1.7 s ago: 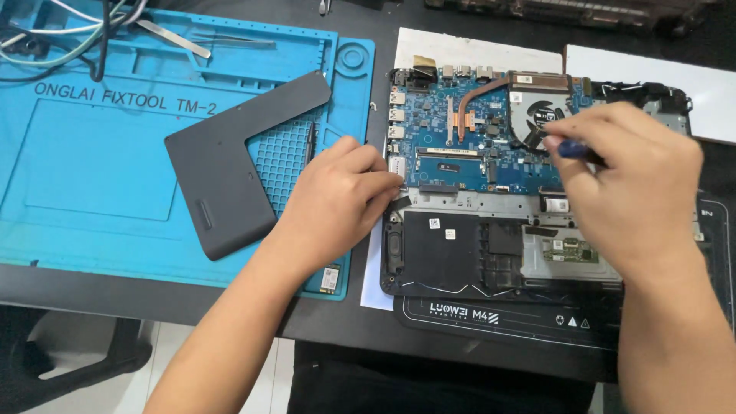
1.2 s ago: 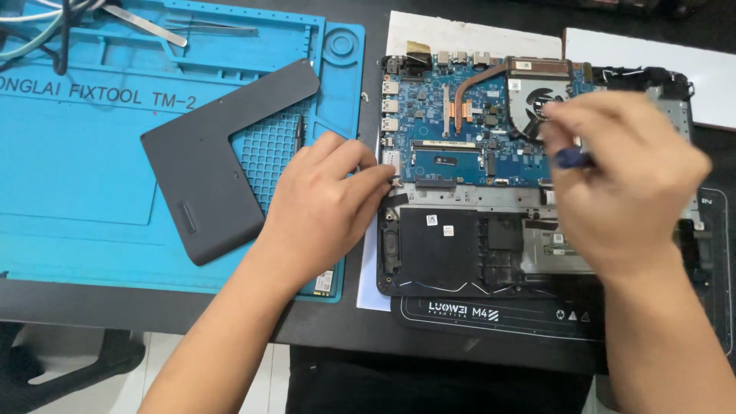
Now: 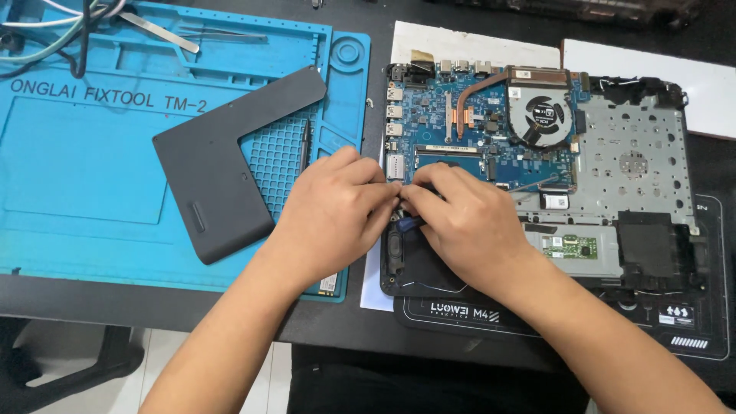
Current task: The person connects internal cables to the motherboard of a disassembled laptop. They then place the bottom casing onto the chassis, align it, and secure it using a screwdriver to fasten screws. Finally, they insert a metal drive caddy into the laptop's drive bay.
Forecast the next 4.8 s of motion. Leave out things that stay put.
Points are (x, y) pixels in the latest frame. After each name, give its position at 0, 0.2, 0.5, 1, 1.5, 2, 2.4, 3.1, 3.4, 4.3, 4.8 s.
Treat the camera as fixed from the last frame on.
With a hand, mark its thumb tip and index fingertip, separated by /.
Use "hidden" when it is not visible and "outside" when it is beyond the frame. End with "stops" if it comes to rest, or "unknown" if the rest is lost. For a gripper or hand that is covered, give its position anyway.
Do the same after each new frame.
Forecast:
blue-handled screwdriver: (489, 199) (486, 200) (487, 195) (491, 196) (484, 202) (487, 198) (488, 198) (482, 189) (488, 187) (501, 236) outside
thin speaker cable with white plug: (399, 195) (399, 195) (397, 196) (397, 200) (395, 207) (392, 207) (394, 205) (394, 203) (393, 199) (405, 206) (417, 203)
left hand: (393, 202)/(391, 196) (391, 205)/(395, 193) (387, 210)/(394, 194) (392, 228)/(388, 197) (381, 236)/(387, 209) (377, 222)/(387, 208) (372, 219)/(382, 207) (381, 213)/(386, 204) (380, 211)/(382, 206) (387, 214)/(400, 201) (403, 207)/(418, 194)
right hand: (411, 208)/(409, 194) (412, 209)/(408, 193) (422, 210)/(407, 194) (424, 209)/(410, 198) (422, 218)/(401, 204) (425, 220)/(402, 199) (432, 220)/(405, 199) (417, 211)/(409, 194) (416, 209)/(408, 195) (465, 224)/(477, 195) outside

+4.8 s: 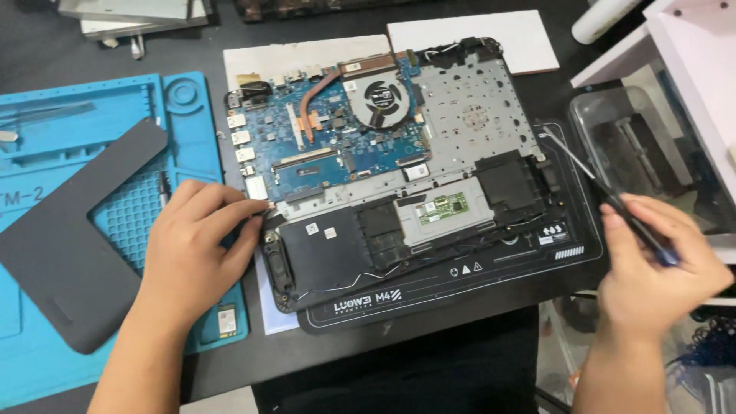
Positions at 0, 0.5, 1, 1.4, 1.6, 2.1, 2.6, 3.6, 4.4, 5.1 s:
blue-handled screwdriver: (609, 195) (579, 184) (554, 174) stops
thin speaker cable with white plug: (274, 214) (270, 214) (275, 214) (263, 218) stops
left hand: (258, 224)/(265, 207) (252, 221)/(257, 205) (252, 225)/(263, 204) (249, 227)/(252, 210) (250, 227)/(250, 211) (255, 228)/(251, 209) (249, 224)/(250, 210) (243, 234)/(258, 213) (241, 244)/(251, 222) (244, 239)/(251, 221)
right hand: (613, 210)/(637, 209) (580, 213)/(593, 192) (526, 194)/(543, 170) (411, 89)/(407, 71) (396, 67)/(380, 52) (349, 117)/(345, 108) (279, 217)/(277, 208) stops

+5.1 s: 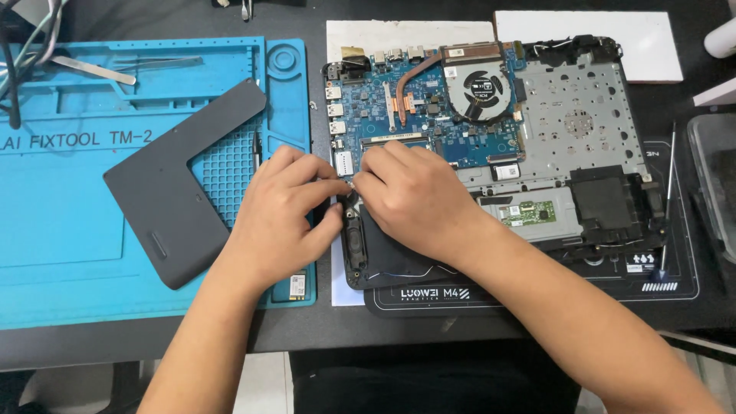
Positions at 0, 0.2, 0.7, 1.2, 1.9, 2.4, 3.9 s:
left hand: (335, 209)/(344, 192) (334, 209)/(343, 192) (346, 204)/(343, 198) (346, 206)/(341, 200) (346, 200)/(338, 201) (348, 200)/(341, 197) (349, 188)/(348, 182)
right hand: (368, 191)/(370, 187) (369, 195)/(370, 191) (365, 205)/(361, 192) (361, 200)/(364, 191) (367, 192)/(366, 184) (366, 197)/(360, 187) (397, 175)/(395, 157)

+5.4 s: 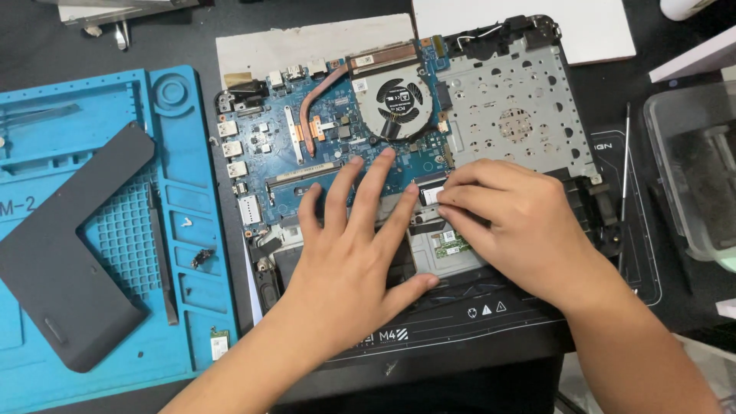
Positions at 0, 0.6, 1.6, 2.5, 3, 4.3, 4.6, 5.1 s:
left hand: (432, 282)/(411, 189) (433, 279)/(419, 192) (434, 288)/(420, 200) (436, 286)/(415, 196) (413, 240)/(401, 172) (407, 194)/(400, 192) (403, 190)/(396, 192) (410, 189)/(401, 192)
right hand: (446, 211)/(444, 196) (447, 213)/(446, 200) (448, 211)/(452, 200) (447, 206)/(441, 192) (467, 176)/(465, 160) (466, 183)/(451, 169) (457, 180)/(455, 168) (459, 177)/(452, 169)

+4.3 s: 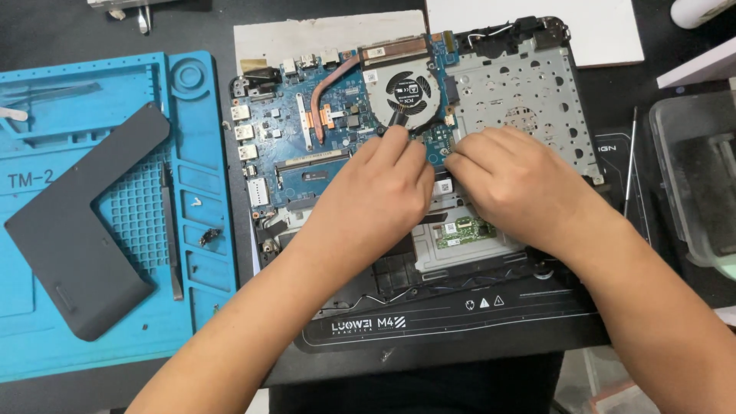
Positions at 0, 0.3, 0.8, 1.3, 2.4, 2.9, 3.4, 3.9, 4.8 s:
left hand: (412, 186)/(404, 184) (407, 181)/(401, 183) (414, 181)/(405, 183) (412, 181)/(410, 176) (419, 195)/(409, 177) (416, 188)/(414, 187) (409, 191)/(408, 185) (409, 187)/(409, 182) (409, 197)/(425, 180)
right hand: (469, 177)/(456, 163) (462, 174)/(459, 162) (463, 171)/(457, 163) (462, 171)/(460, 151) (450, 191)/(459, 169) (458, 180)/(456, 169) (458, 181)/(460, 171) (455, 182)/(456, 171) (449, 198)/(444, 184)

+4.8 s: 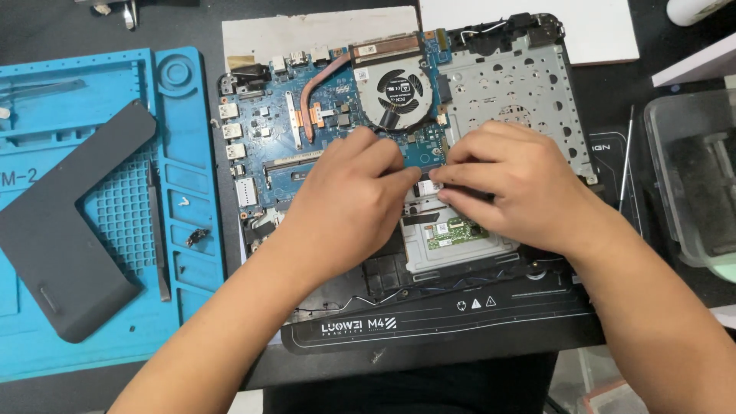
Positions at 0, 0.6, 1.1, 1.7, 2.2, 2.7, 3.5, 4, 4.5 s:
left hand: (402, 193)/(418, 176) (408, 206)/(409, 197) (400, 203)/(409, 188) (402, 176)/(393, 183) (403, 180)/(398, 180) (403, 184)/(400, 181) (406, 181)/(397, 183) (398, 177)/(396, 177) (411, 174)/(403, 176)
right hand: (443, 194)/(438, 179) (437, 197)/(434, 179) (448, 183)/(443, 166) (452, 169)/(445, 157) (450, 171)/(444, 163) (452, 170)/(447, 162) (451, 170)/(451, 162) (457, 167)/(453, 156) (451, 171)/(449, 159)

